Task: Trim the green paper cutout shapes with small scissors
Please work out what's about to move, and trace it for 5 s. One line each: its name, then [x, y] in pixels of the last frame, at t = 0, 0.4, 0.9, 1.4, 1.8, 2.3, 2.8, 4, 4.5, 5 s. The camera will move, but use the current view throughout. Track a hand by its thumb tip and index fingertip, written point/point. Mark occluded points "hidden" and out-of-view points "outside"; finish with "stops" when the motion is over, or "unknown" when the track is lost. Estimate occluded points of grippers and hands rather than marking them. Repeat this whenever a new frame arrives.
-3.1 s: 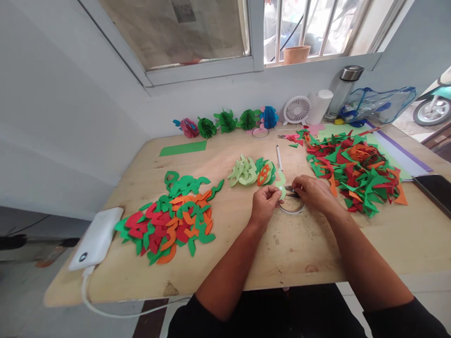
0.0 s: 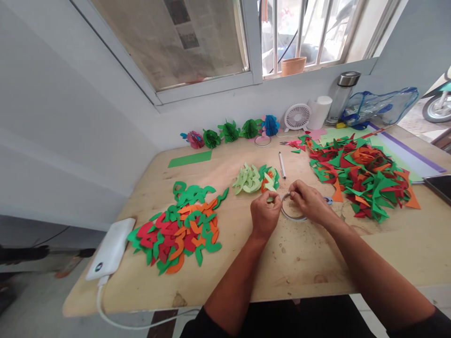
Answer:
light green paper cutout: [271, 186] [273, 184] [276, 185] [276, 183] [278, 183] [282, 181] [280, 181] [274, 184] stops
left hand: [279, 199]/[282, 198] [281, 195]/[284, 196] [284, 197]/[287, 197] [285, 198]/[286, 194] [284, 195]/[277, 188] [287, 196]/[280, 189] [284, 194]/[286, 195] [287, 194]/[281, 196] stops
right hand: [292, 195]/[291, 196] [288, 188]/[287, 184] [288, 193]/[284, 184] [288, 192]/[286, 183] [290, 191]/[289, 178] [287, 193]/[286, 178] [287, 191]/[287, 177] [285, 193]/[286, 183] stops

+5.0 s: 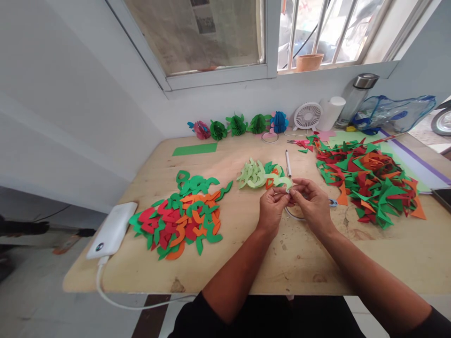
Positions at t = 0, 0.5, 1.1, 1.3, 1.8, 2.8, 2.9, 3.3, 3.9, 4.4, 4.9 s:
left hand: [295, 194]/[287, 194] [294, 193]/[287, 194] [292, 192]/[286, 194] [292, 193]/[286, 194] [291, 190]/[287, 193] [291, 191]/[287, 193] [291, 192]/[287, 193] [294, 193]/[290, 196] [294, 193]/[294, 198] [295, 194]/[291, 201] [282, 187]/[274, 183]

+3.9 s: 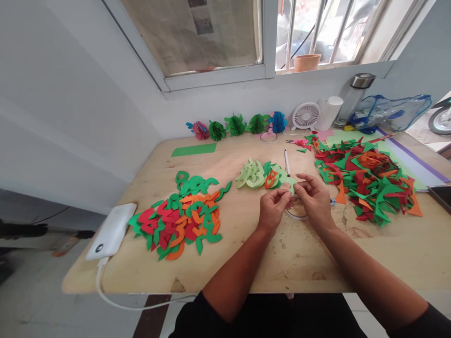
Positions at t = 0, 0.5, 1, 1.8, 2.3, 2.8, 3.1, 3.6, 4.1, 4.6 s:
light green paper cutout: [287, 181] [282, 180] [283, 180] [275, 187] [276, 184] [287, 188] [287, 201] [284, 206] stops
left hand: [293, 192]/[293, 197] [293, 193]/[290, 199] [280, 186]/[273, 182] [281, 185]/[276, 188] [286, 189]/[285, 190] [296, 199]/[295, 202] [290, 193]/[291, 196] [286, 189]/[285, 193] stops
right hand: [295, 186]/[296, 177] [292, 188]/[293, 179] [291, 190]/[293, 179] [283, 198]/[278, 186] [290, 192]/[289, 179] [292, 190]/[291, 178] [292, 190]/[293, 177] [289, 191]/[288, 180] [289, 190]/[286, 189] [287, 191]/[286, 191]

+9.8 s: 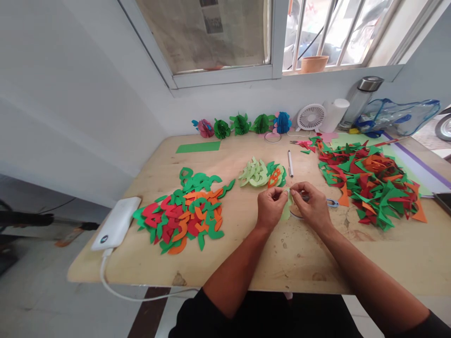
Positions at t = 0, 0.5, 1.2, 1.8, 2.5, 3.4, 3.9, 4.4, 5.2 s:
light green paper cutout: [287, 206] [287, 207] [288, 207] [288, 205] [293, 208] [280, 194] [283, 202] hidden hidden
small blue-handled scissors: [329, 203] [329, 203] [329, 203] [329, 203] [329, 203] [329, 203] [311, 197] [318, 201] [344, 200]
thin white tape roll: [300, 207] [300, 207] [300, 207] [300, 207] [300, 207] [300, 207] [300, 207] [300, 207] [306, 193]
left hand: [288, 193]/[290, 195] [288, 193]/[290, 197] [289, 194]/[293, 196] [288, 194]/[292, 196] [296, 196]/[294, 201] [283, 191]/[275, 177] [285, 195]/[289, 192] [282, 200]/[286, 195] [306, 206]/[305, 205]
right hand: [293, 192]/[291, 193] [293, 193]/[291, 194] [292, 194]/[291, 196] [291, 194]/[291, 197] [294, 190]/[293, 193] [306, 188]/[305, 188] [313, 199]/[311, 195] [315, 204]/[316, 204] [324, 198]/[322, 200]

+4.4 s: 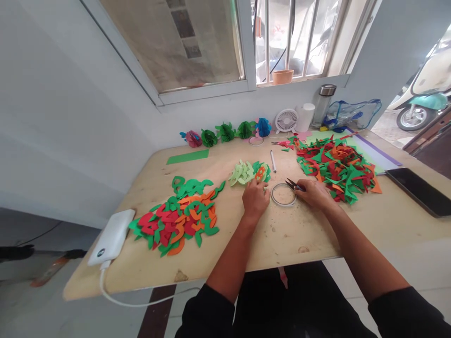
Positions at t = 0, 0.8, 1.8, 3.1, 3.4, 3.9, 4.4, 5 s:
small blue-handled scissors: [297, 187] [310, 179] [302, 183] [290, 186] [291, 187] [290, 186] [291, 189] [293, 189]
thin white tape roll: [283, 194] [284, 181] [277, 183] [279, 188] stops
left hand: [267, 191]/[270, 187] [286, 191]/[285, 191] [278, 189]/[280, 184] [281, 193]/[282, 187] [281, 192]/[282, 186] [281, 192]/[282, 185] [277, 190]/[276, 183] [278, 191]/[278, 184]
right hand: [296, 191]/[297, 192] [298, 182]/[298, 185] [303, 180]/[291, 187] [289, 190]/[288, 198] stops

